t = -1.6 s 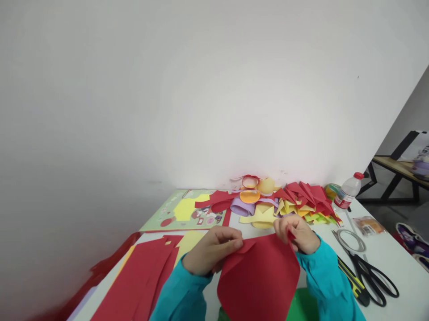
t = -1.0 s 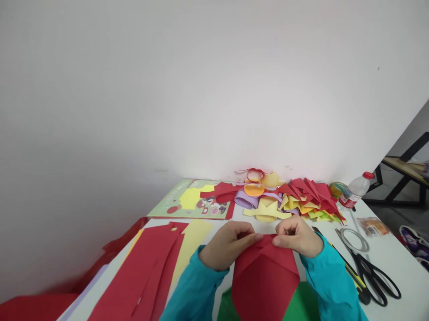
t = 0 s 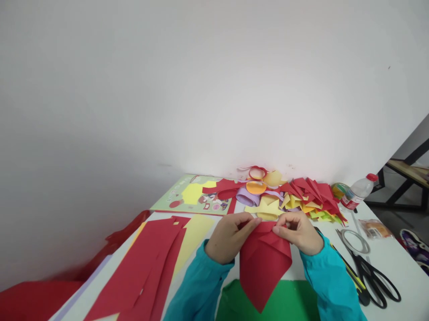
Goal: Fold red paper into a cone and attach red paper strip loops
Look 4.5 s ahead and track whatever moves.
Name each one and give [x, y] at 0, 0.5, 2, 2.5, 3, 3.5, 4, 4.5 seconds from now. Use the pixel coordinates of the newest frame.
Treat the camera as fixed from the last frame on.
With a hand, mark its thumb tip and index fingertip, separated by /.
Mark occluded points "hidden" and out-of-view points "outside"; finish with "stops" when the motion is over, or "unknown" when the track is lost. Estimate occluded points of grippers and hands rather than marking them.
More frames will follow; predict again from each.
red paper cone: [264, 261] [269, 256] [272, 244] [275, 247] [277, 246] [273, 249] [276, 252] [282, 267]
left hand: [260, 218]/[251, 235] [261, 218]/[254, 235] [266, 238]/[267, 234] unknown
right hand: [270, 230]/[277, 234] [274, 222]/[278, 216] [269, 225]/[271, 234] [261, 232]/[270, 230] [269, 229]/[275, 234] [272, 219]/[276, 232] [273, 222]/[278, 238] [283, 217]/[285, 235]

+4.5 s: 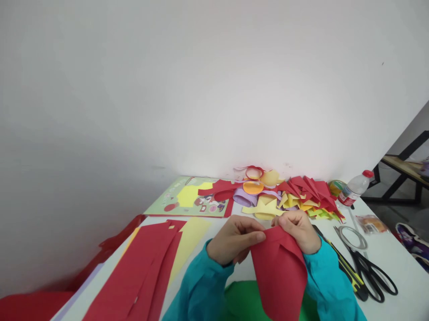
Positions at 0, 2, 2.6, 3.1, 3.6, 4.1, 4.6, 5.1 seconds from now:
red paper cone: [279, 270] [294, 244] [277, 257] [285, 281] [281, 201] [275, 191] [262, 191] [264, 190]
left hand: [266, 235]/[265, 241] [262, 212]/[273, 225] unknown
right hand: [280, 219]/[282, 236] [291, 200]/[297, 220] [290, 199]/[290, 223] [268, 231]/[275, 245] [295, 196]/[282, 199] [293, 198]/[282, 185] unknown

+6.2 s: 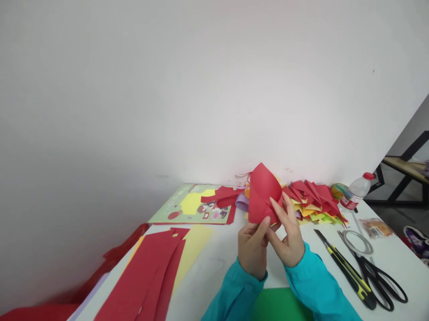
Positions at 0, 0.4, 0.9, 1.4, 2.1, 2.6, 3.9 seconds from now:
red paper cone: [264, 194] [266, 196] [263, 199] [254, 192] [263, 192] [269, 190] [272, 198]
left hand: [270, 218]/[272, 217] [258, 211]/[265, 210] [260, 214]/[265, 216] [262, 213]/[264, 222] [268, 216]/[271, 221] [272, 219]/[274, 223] [272, 222]/[278, 227]
right hand: [268, 226]/[271, 200] [273, 220]/[275, 204] [274, 222]/[267, 215] [283, 213]/[278, 226] [284, 211]/[277, 217] [285, 207]/[283, 210] [284, 214]/[287, 227]

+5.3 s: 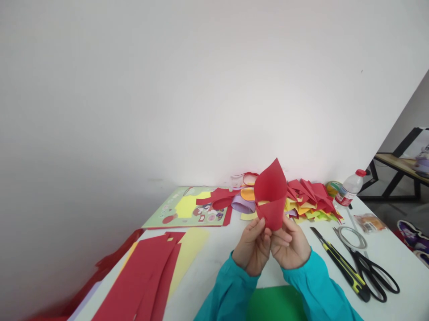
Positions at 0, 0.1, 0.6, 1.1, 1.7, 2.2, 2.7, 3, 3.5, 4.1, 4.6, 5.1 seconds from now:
right hand: [277, 209]/[276, 219] [278, 206]/[273, 214] [280, 206]/[273, 222] [278, 207]/[274, 224] [281, 210]/[270, 220] [279, 210]/[269, 217] [281, 207]/[269, 220] [278, 211]/[269, 213] [280, 209]/[270, 211] [274, 216]/[268, 214] [274, 216]/[269, 213] [280, 209]/[271, 207]

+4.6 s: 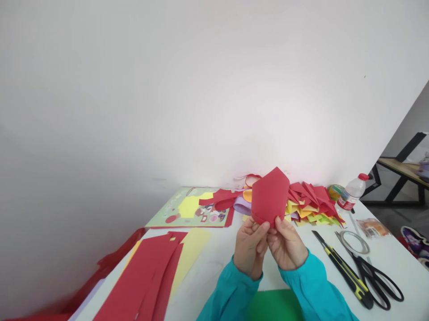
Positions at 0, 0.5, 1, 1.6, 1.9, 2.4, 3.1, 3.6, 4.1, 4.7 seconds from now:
right hand: [276, 217]/[271, 215] [283, 210]/[273, 209] [282, 216]/[276, 216] [281, 218]/[276, 214] [282, 214]/[272, 211] [283, 217]/[275, 213] [283, 218]/[276, 215] [282, 217]/[278, 216] [282, 217]/[280, 214] [275, 217]/[273, 219]

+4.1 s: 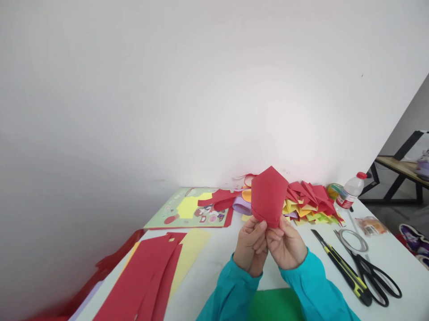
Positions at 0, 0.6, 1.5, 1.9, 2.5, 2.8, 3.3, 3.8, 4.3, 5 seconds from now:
right hand: [281, 216]/[279, 213] [274, 216]/[272, 218] [278, 220]/[273, 217] [278, 218]/[273, 217] [279, 217]/[272, 215] [276, 220]/[272, 211] [277, 217]/[271, 218] [274, 217]/[266, 216] [274, 217]/[270, 216] [279, 213]/[270, 211]

